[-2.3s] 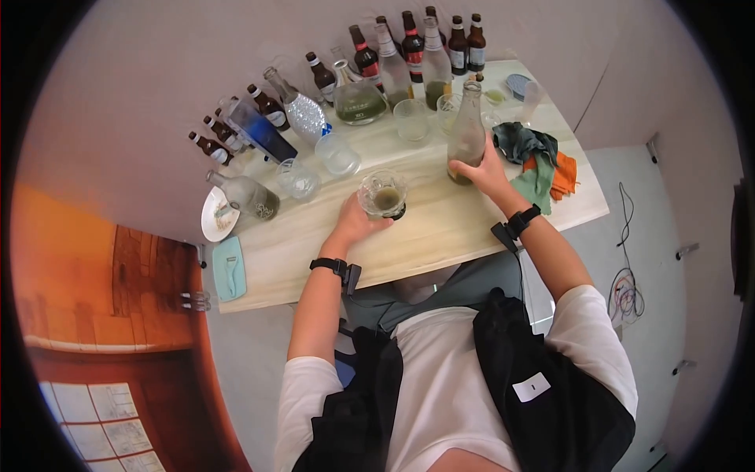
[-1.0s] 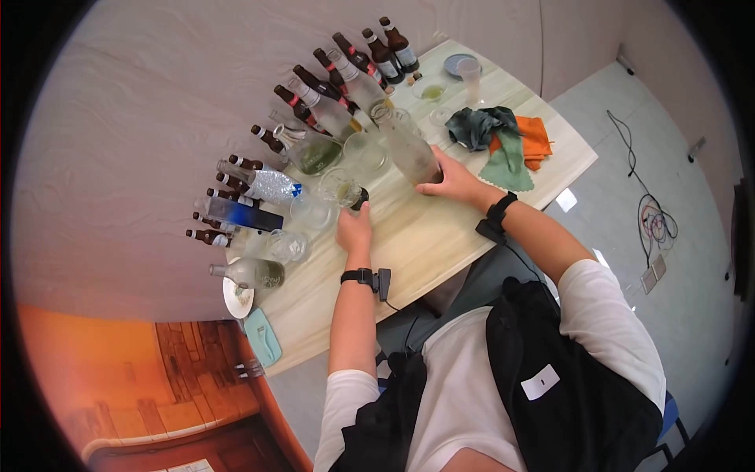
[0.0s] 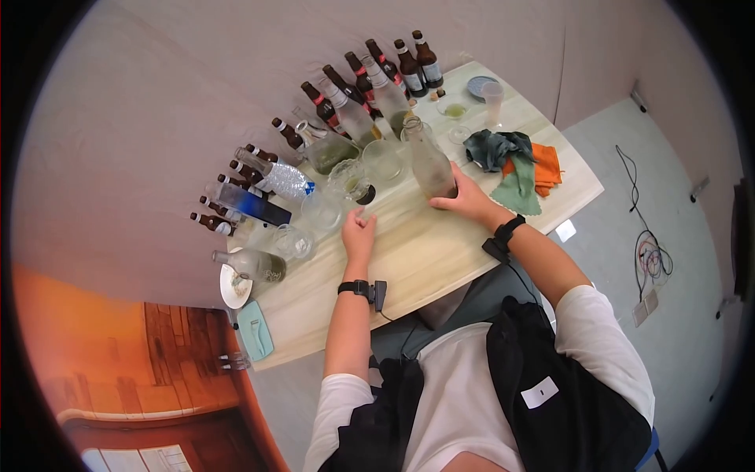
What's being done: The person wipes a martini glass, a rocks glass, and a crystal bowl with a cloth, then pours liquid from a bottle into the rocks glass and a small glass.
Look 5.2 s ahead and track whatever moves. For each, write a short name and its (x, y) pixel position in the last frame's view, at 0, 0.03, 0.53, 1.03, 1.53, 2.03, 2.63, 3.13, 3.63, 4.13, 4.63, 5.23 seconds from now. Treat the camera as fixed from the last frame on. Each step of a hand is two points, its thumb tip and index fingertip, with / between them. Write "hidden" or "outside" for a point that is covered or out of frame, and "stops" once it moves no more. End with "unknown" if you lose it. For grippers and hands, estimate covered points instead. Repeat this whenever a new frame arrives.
clear glass bottle with blue and yellow label: (431, 162) (430, 162) (430, 163) (429, 162) (430, 164) (430, 162) (431, 164) (433, 164) (433, 164) (433, 163) (433, 166) (422, 194)
frosted rocks glass: (321, 210) (321, 210) (321, 210) (320, 205) (344, 224) (377, 243) stops
left hand: (375, 218)/(362, 209) (374, 220)/(362, 210) (345, 232)/(311, 234) (339, 204)/(311, 210) (365, 234)/(343, 219) (391, 260)/(375, 230) (363, 257)/(363, 227) (328, 243)/(324, 234) (322, 243)/(321, 234) (323, 241)/(328, 228) stops
right hand: (433, 204)/(436, 161) (433, 204)/(436, 161) (433, 203)/(435, 163) (434, 204)/(436, 162) (433, 204)/(436, 163) (433, 203)/(435, 164) (431, 203)/(435, 164) (430, 204)/(435, 163) (430, 203)/(435, 166) (430, 203)/(434, 166) (429, 201)/(429, 154) (439, 220)/(427, 175)

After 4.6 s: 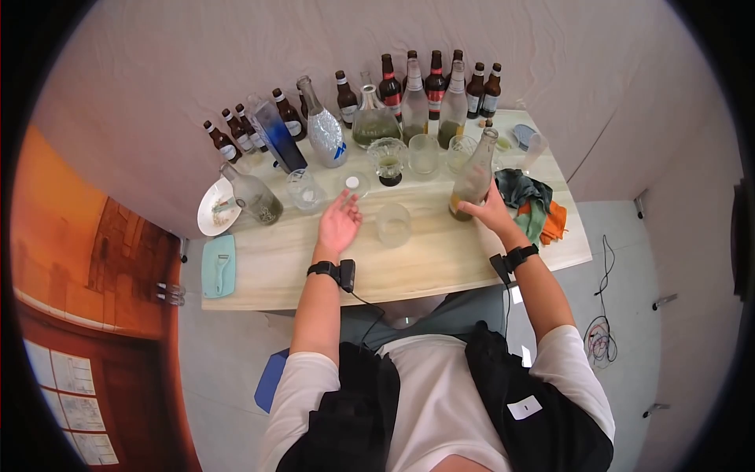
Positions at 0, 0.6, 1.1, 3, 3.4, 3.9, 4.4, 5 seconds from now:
clear glass bottle with blue and yellow label: (474, 178) (460, 196) (454, 211) hidden (454, 215) (461, 190) (474, 181) (470, 181)
right hand: (460, 206)/(473, 167) (465, 224)/(471, 182) (479, 233)/(470, 195) unknown

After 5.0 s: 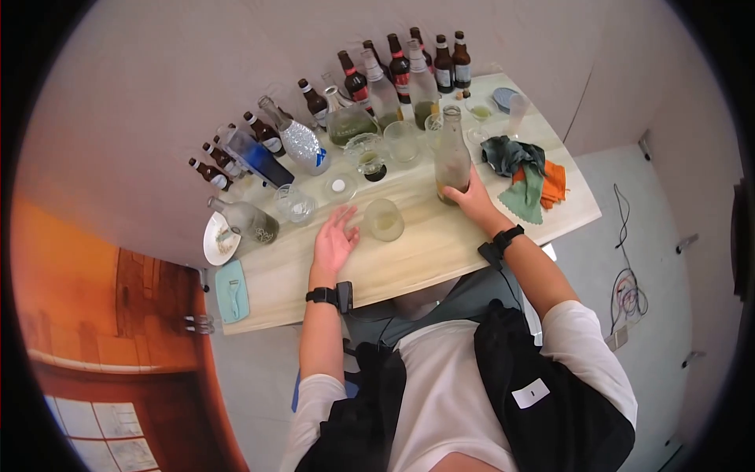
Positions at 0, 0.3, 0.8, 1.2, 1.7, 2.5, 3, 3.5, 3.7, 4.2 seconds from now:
frosted rocks glass: (383, 219) (383, 219) (384, 220) (349, 216) (337, 197) (332, 179) stops
left hand: (331, 215)/(345, 205) (353, 214)/(362, 201) (400, 234)/(381, 208) (367, 221)/(345, 206) (354, 202)/(330, 191) (347, 180)/(321, 175) (343, 198)/(318, 191) (327, 217)/(326, 210) stops

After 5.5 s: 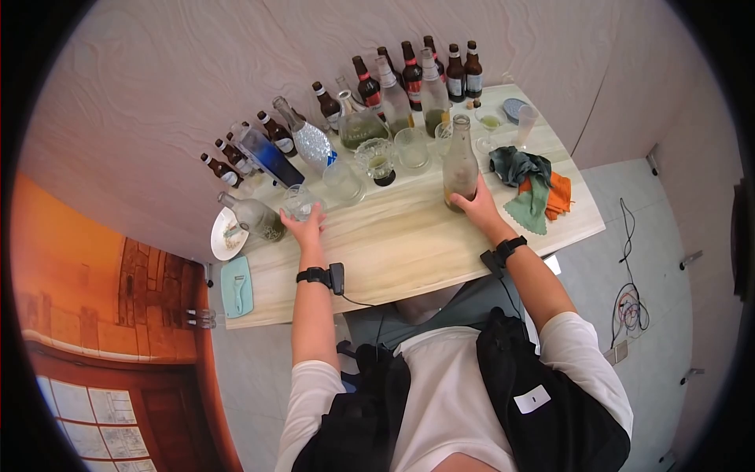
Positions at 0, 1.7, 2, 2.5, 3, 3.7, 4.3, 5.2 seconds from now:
clear glass bottle with blue and yellow label: (460, 166) (461, 166) (460, 166) (461, 166) hidden hidden (466, 184) (457, 211)
small patterned crystal glass: (300, 203) (398, 223) stops
left hand: (318, 204)/(285, 209) (410, 238)/(395, 212) (402, 243)/(391, 209) (337, 222)/(343, 207) (341, 220)/(346, 207) stops

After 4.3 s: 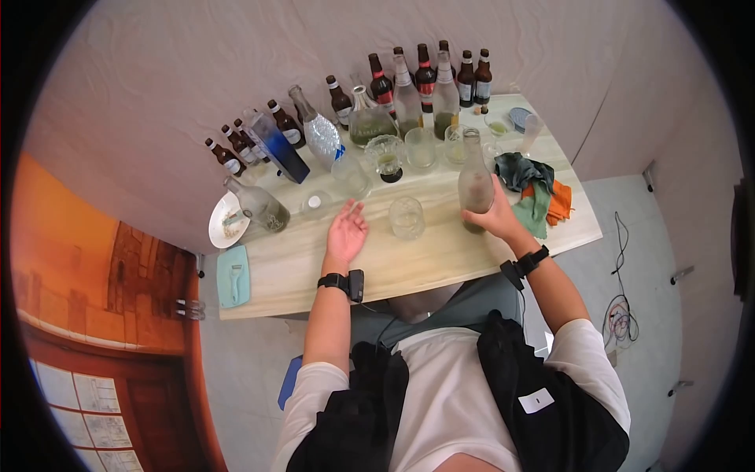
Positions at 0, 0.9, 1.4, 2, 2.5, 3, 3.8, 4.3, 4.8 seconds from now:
clear glass bottle with blue and yellow label: (475, 184) (465, 209) (468, 213) (467, 211) (468, 209) (467, 210) (464, 190) (475, 171) (475, 165)
right hand: (464, 213)/(474, 174) (492, 235)/(485, 193) (500, 235)/(487, 195) (504, 230)/(488, 192) (506, 228)/(487, 191) (505, 228)/(486, 191) (472, 225)/(470, 184) (456, 199)/(470, 165) (458, 193)/(468, 170)

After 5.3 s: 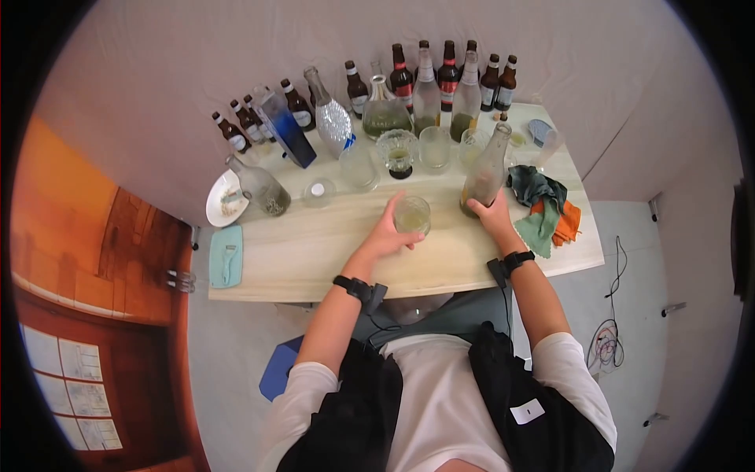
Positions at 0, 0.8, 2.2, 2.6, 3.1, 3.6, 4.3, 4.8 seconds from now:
clear glass bottle with blue and yellow label: (486, 173) (485, 172) (485, 172) (484, 172) (490, 169) (499, 162) stops
small patterned crystal glass: (412, 217) (330, 200) (313, 184) stops
left hand: (421, 235)/(405, 196) (347, 201)/(324, 193) (328, 191)/(305, 185) (325, 212)/(316, 207) (365, 218)/(366, 216) (369, 223)/(369, 221) stops
right hand: (466, 202)/(484, 174) (467, 202)/(483, 174) (468, 201)/(484, 172) (469, 201)/(487, 172) (473, 195)/(495, 175) (482, 188)/(503, 171) stops

